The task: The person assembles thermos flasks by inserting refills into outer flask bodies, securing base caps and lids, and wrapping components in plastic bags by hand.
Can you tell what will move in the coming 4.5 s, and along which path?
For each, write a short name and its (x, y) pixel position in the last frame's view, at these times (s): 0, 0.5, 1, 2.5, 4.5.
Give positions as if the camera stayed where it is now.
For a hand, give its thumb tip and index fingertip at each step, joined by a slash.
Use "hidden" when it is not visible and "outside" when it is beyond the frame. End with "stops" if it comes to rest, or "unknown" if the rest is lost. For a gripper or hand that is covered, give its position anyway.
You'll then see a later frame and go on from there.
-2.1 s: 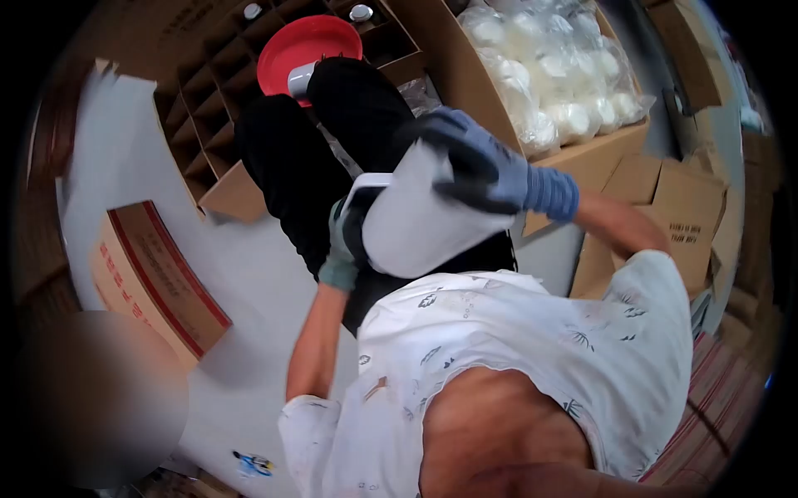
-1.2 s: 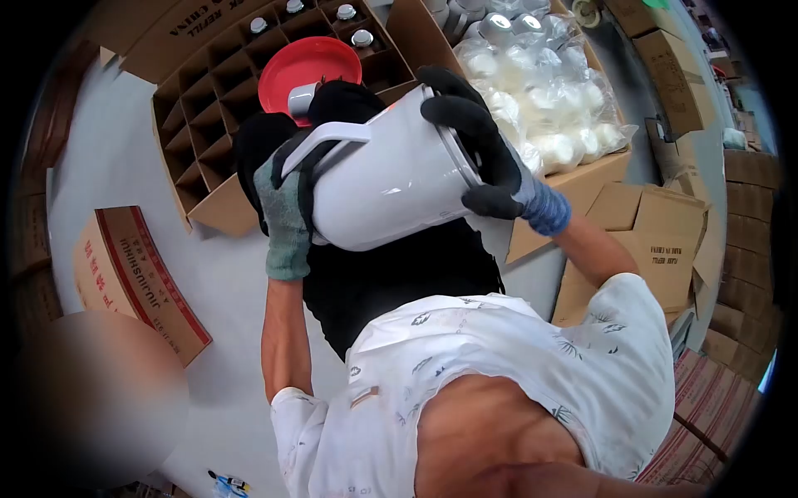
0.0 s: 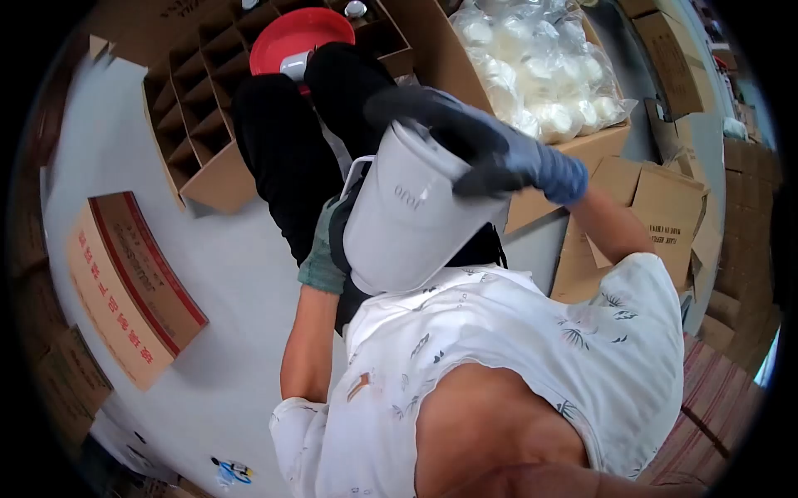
white thermos flask with handle: (409, 212) (427, 195) (412, 202) (424, 204) (439, 142)
round white base cap: (446, 152) (475, 151) (472, 177) (477, 132) hidden
left hand: (359, 207)/(364, 188) (349, 205)/(349, 185) (342, 195)/(340, 173) (363, 192)/(375, 188) (510, 173)/(515, 134)
right hand: (450, 186)/(400, 118) (454, 141)/(434, 122) (455, 173)/(434, 120) (481, 156)/(423, 97) (465, 141)/(477, 104)

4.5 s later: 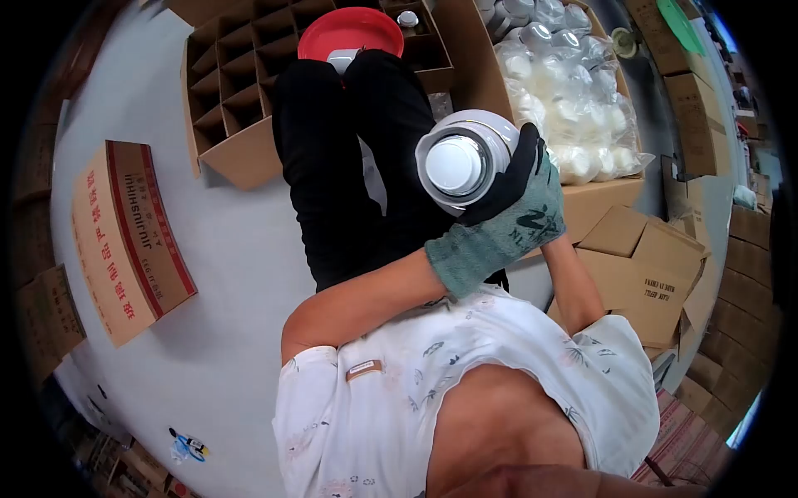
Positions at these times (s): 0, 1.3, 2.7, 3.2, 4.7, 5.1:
white thermos flask with handle: (471, 159) (412, 212) (392, 182) (405, 196) (382, 210) (370, 197)
round white base cap: hidden (434, 155) (400, 152) (412, 169) (389, 168) (383, 149)
two-pronged metal wrench: (387, 46) (387, 46) (423, 122) (413, 133) hidden hidden
left hand: (533, 199)/(544, 164) (350, 174)/(367, 164) (412, 187)/(369, 114) (429, 196)/(388, 133) (354, 158)/(346, 134) (308, 183)/(283, 147)
right hand: (494, 164)/(511, 132) (514, 109)/(461, 94) (415, 80)/(409, 91) (412, 139)/(416, 123) (395, 135)/(359, 120) (379, 25)/(381, 23)

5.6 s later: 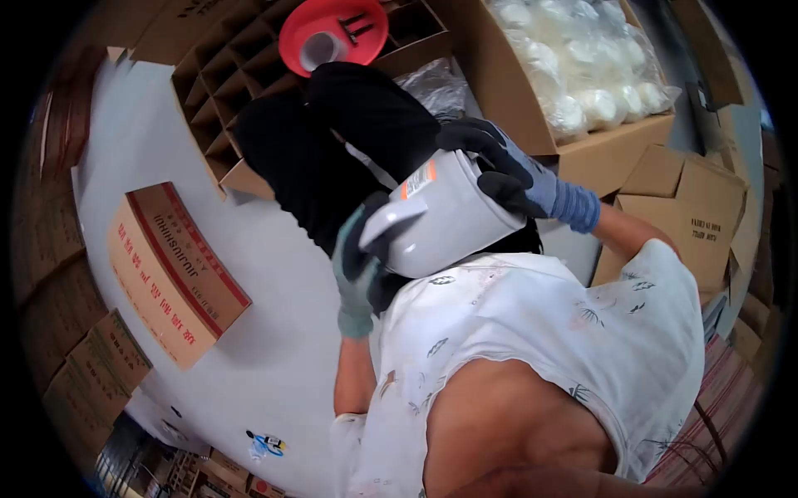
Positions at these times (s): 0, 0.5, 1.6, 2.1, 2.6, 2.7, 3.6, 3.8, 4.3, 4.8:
white thermos flask with handle: (446, 214) (446, 151) (374, 121) (304, 110) (209, 40) (234, 25) (320, 178) (367, 152) (412, 187) (412, 187)
round white base cap: (493, 187) (498, 121) (450, 80) (369, 83) hidden hidden hidden hidden hidden hidden
white cup lid: (322, 52) (322, 52) (322, 52) (322, 52) (316, 16) (341, 8) (371, 22) (350, 33) (360, 92) (360, 92)
left hand: (381, 241)/(369, 206) (375, 164)/(373, 128) (300, 115)/(301, 89) (217, 95)/(221, 72) (262, 53)/(226, 40) (293, 51)/(258, 38) (274, 122)/(240, 79) (300, 66)/(271, 38) (281, 113)/(256, 91) outside
right hand: (473, 184)/(441, 137) (506, 123)/(486, 88) (480, 91)/(399, 9) (370, 47)/(361, 27) (325, 44)/outside (333, 40)/outside (416, 13)/(360, 8) outside outside unknown

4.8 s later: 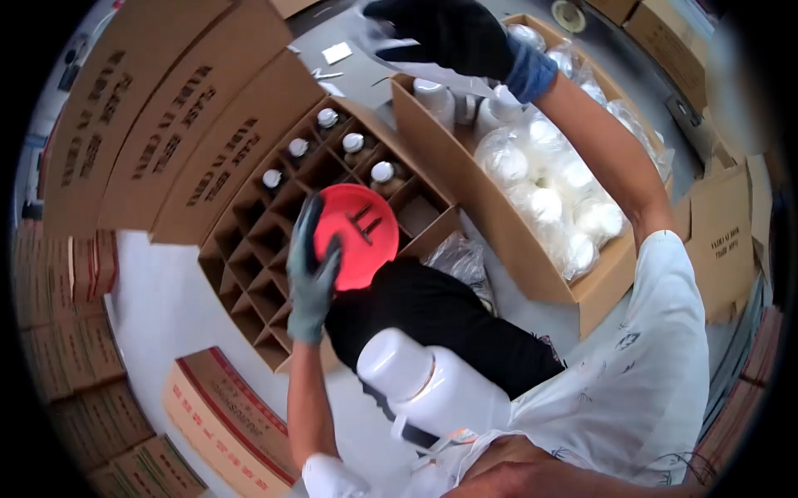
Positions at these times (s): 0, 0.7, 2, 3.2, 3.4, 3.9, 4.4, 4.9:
white thermos flask with handle: (455, 401) (455, 401) (455, 401) (449, 397) (468, 404) (530, 247) (475, 131) (475, 131)
white cup lid: (394, 364) (394, 364) (394, 364) (406, 375) (434, 389) (465, 220) (475, 113) (475, 113)
clear plastic bag: (393, 44) (259, 152) (343, 258) (432, 380) (458, 390) (529, 242) (474, 127) (474, 127)
left hand: (338, 250)/(314, 206) (258, 195)/(260, 183) (325, 316)/(306, 300) (465, 466)/(464, 454) (496, 486)/(494, 458) (551, 426)/(561, 397) (473, 322)/(475, 301) (456, 296)/(472, 281)
right hand: outside (280, 170)/(275, 104) (407, 231)/(394, 217) (510, 392)/(497, 392) (539, 424)/(524, 414) (571, 226)/(559, 208) (461, 154)/(459, 151) (494, 119)/(489, 124)

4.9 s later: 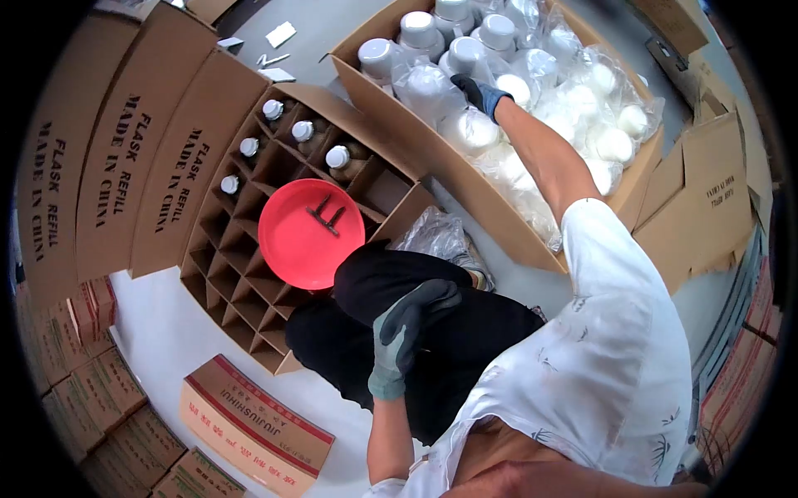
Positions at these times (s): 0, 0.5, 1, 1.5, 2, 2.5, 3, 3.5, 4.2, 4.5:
white thermos flask with handle: (464, 72) (507, 93) (455, 454) (278, 443) (417, 433) (379, 422) stops
white cup lid: (466, 54) outside (454, 404) (336, 236) stops
round white base cap: hidden hidden hidden (345, 427) (382, 418) (377, 410) (337, 397) (237, 326) (278, 260) (294, 265)
silvered glass refill with white stopper: (340, 161) (340, 161) (340, 161) (340, 161) (340, 161) (340, 161) (340, 161) (340, 161) (321, 169) (307, 174)
left hand: (416, 312)/(437, 284) (463, 281)/(409, 233) (388, 413)/(391, 385) (330, 457)/(293, 461) (337, 413)/(337, 388) (326, 458)/(329, 433) (357, 427)/(303, 379) (233, 373)/(227, 325) (304, 275)/(288, 250) (277, 267)/(265, 249)
right hand: (453, 79)/(449, 84) (555, 93)/(493, 65) (457, 465)/(401, 460) (294, 281)/(283, 257) (427, 440)/(391, 437) (440, 327)/(417, 305) (329, 417)/(292, 382) (264, 331)/(231, 309) (344, 166)/(324, 149) (317, 168)/(291, 146)

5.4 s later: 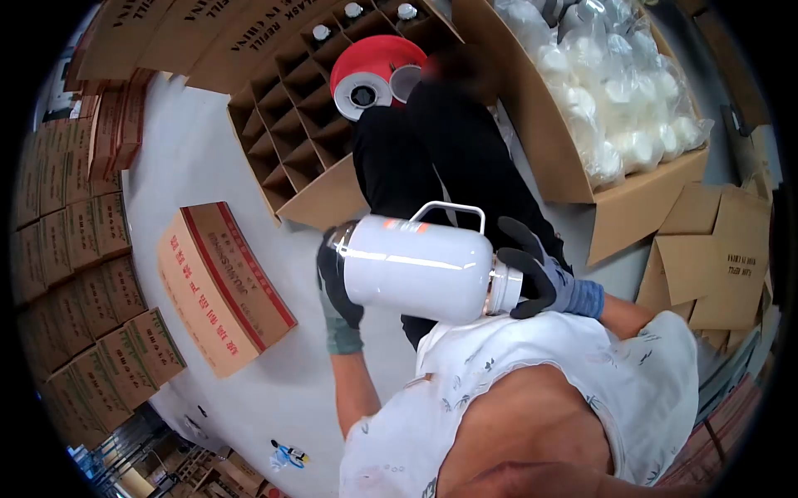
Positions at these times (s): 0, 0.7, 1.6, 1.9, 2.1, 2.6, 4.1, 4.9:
white thermos flask with handle: (421, 268) (385, 219) (415, 221) (409, 214) (409, 214) (409, 214) (467, 235) (496, 193)
round white base cap: (363, 96) (363, 96) (363, 96) (363, 96) (355, 101) (317, 82) (481, 189) (557, 165)
silvered glass refill with white stopper: (345, 247) (388, 163) (398, 188) (399, 191) (399, 191) (399, 191) hidden hidden
left hand: (335, 254)/(340, 226) (392, 259)/(384, 245) (399, 202)/(403, 173) (378, 164)/(376, 130) (367, 131)/(358, 102) (327, 101)/(300, 80) (392, 192)/(390, 163) (441, 201)/(450, 178)
right hand: (509, 310)/(495, 251) (397, 243)/(344, 124) (423, 99)/(398, 67) (397, 87)/(383, 67) (355, 108)/(342, 91) (336, 59)/(328, 29) (483, 197)/(457, 160) (537, 142)/(518, 121)

